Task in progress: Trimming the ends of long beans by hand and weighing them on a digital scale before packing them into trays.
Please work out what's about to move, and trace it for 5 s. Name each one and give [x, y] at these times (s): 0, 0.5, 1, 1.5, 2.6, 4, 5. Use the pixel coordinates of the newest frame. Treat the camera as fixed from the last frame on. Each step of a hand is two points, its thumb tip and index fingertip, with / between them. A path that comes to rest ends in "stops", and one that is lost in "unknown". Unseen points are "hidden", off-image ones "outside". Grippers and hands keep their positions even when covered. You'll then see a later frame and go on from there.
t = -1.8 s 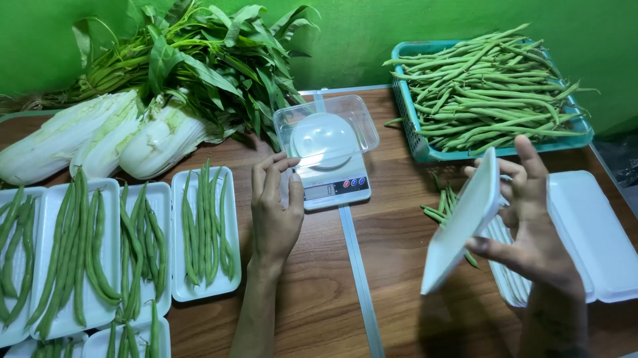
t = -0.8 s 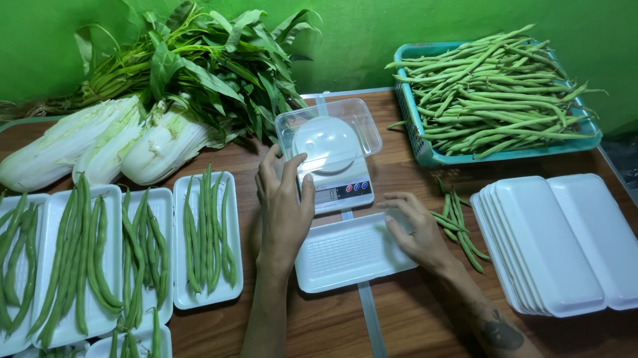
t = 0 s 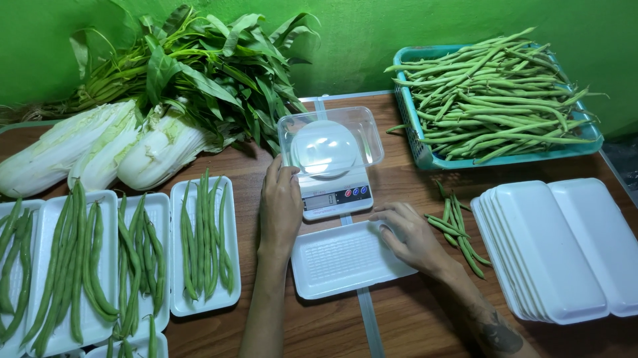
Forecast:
white foam tray: [354, 259] [377, 295] stops
handful of green beans: hidden hidden hidden [523, 88] [479, 180] [348, 227] [348, 227]
long green bean: hidden hidden hidden hidden hidden [414, 197] [382, 204]
left hand: [293, 179]/[299, 171] [302, 182]/[300, 157] [317, 200]/[313, 170] [326, 209]/[322, 177] [414, 244]/[387, 188] [406, 205]/[412, 204] [366, 199]/[361, 210]
right hand: [382, 228]/[370, 220] [477, 130]/[489, 82] [492, 119]/[491, 100] [503, 101]/[500, 73] [465, 172]/[471, 156] [430, 201]/[426, 192] [392, 233]/[383, 211]

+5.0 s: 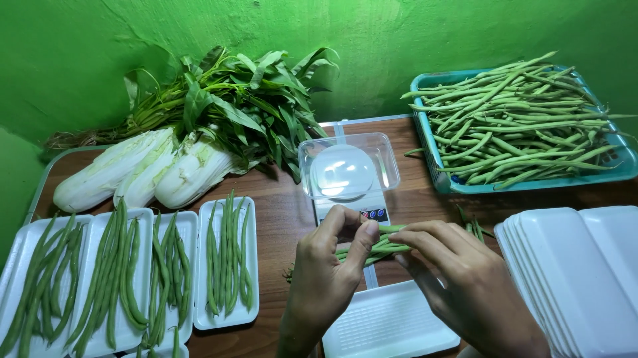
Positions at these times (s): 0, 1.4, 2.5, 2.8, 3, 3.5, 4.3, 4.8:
long green bean: [391, 230] [378, 245] [392, 268] [376, 237] [371, 239] [372, 239] [373, 257] [414, 229]
left hand: [373, 225]/[369, 235] [364, 222]/[362, 199] [378, 230]/[385, 226] [359, 215]/[358, 205] [352, 214]/[354, 198] [337, 206]/[350, 199] [374, 226]/[383, 221] [406, 259]/[406, 262]
right hand: [401, 259]/[392, 237] [394, 264]/[393, 257] [386, 237]/[381, 208] [386, 250]/[378, 237] [383, 258]/[375, 246] [382, 255]/[374, 241] [396, 228]/[388, 190] [437, 197]/[436, 188]

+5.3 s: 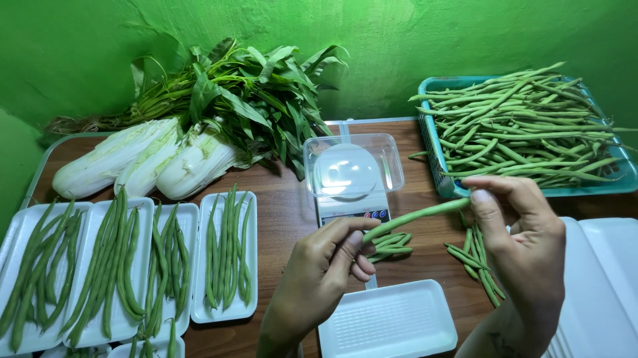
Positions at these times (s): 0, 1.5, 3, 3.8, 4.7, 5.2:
long green bean: [414, 214] [359, 178] stops
long green bean: hidden [379, 235] [381, 264] [427, 232] [438, 251] [441, 206]
left hand: [361, 235]/[380, 224] [367, 243]/[380, 219] [386, 241]/[400, 230] [411, 252]/[415, 240] [420, 268]/[428, 252] [394, 264]/[404, 243]
right hand: [479, 191]/[468, 181] [398, 239]/[392, 235] [425, 259]/[413, 223] [459, 253]/[456, 241] [486, 236]/[481, 225] [492, 202]/[497, 194]

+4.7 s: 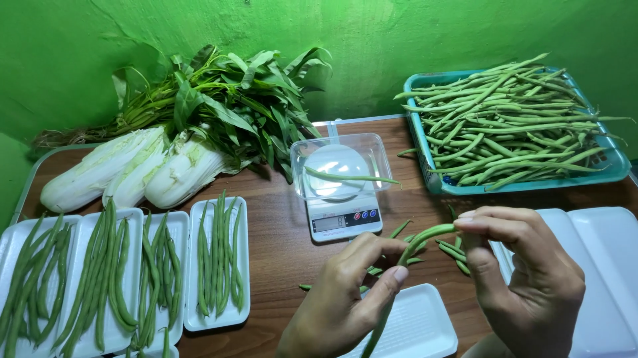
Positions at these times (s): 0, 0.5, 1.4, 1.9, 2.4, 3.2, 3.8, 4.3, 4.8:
long green bean: [403, 261] [411, 215] [342, 173] [343, 179] stops
long green bean: hidden hidden hidden hidden [361, 247] [398, 287] [416, 260] [349, 165] [347, 178]
left hand: [404, 270]/[412, 253] [380, 267]/[389, 245] [322, 228]/[313, 195] [361, 281]/[364, 256] [355, 237]/[362, 229] [394, 274]/[397, 268] [351, 266]/[365, 261] [302, 241]/[277, 194] [303, 249]/[284, 203]
right hand: [469, 235]/[464, 224] [475, 201]/[480, 192] [391, 171]/[397, 151] [392, 251]/[388, 246] [383, 231]/[388, 192] [431, 239]/[443, 222] [496, 213]/[487, 201] [408, 186]/[403, 174] [382, 179]/[384, 157]

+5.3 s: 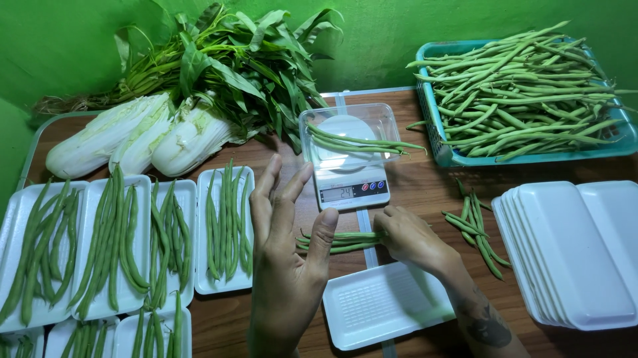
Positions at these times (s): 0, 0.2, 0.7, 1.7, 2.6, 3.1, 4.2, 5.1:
long green bean: [365, 236] [367, 224] [389, 198] [401, 237] [361, 141] stops
long green bean: hidden hidden [373, 234] [373, 234] [373, 234] [352, 237] [353, 233] [370, 244]
left hand: [330, 212]/[312, 167] [336, 215]/[331, 176] [307, 196]/[278, 154] [401, 238]/[404, 235] [314, 201]/[302, 162] [323, 203]/[314, 166] [337, 198]/[341, 181] [351, 201]/[362, 198]
right hand: [386, 233]/[381, 234] [382, 229]/[378, 222] [438, 229]/[422, 214] [396, 208]/[390, 194] [393, 150]/[391, 142] [355, 247]/[343, 231] [359, 232]/[346, 212] [367, 257]/[368, 177]

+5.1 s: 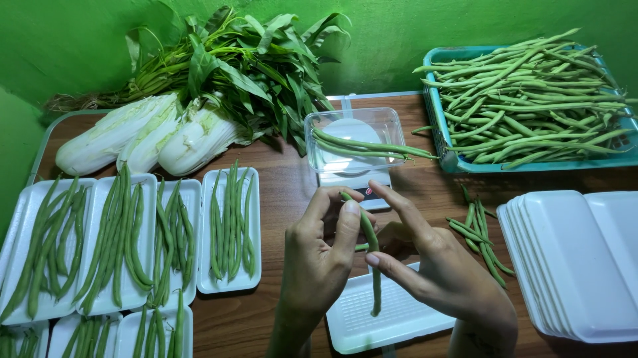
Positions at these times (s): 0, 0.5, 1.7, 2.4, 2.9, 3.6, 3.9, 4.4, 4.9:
long green bean: [374, 249] [367, 252] [467, 204] [396, 146] [375, 145] stops
long green bean: [360, 248] [360, 248] [360, 248] [360, 248] [360, 248] [355, 200] [370, 199] [369, 200] [347, 236]
left hand: [355, 205]/[366, 202] [371, 214]/[371, 183] [367, 246]/[374, 229] [319, 202]/[299, 159] [312, 201]/[301, 166] [319, 205]/[321, 173] [317, 200]/[313, 174] [321, 201]/[311, 175] [322, 195]/[330, 177]
right hand: [370, 261]/[372, 181] [365, 256]/[370, 177] [560, 159]/[582, 146] [473, 155]/[477, 141] [419, 155]/[425, 142] [396, 212]/[392, 210] [414, 218]/[407, 214] [434, 229]/[421, 222] [411, 225]/[395, 208]

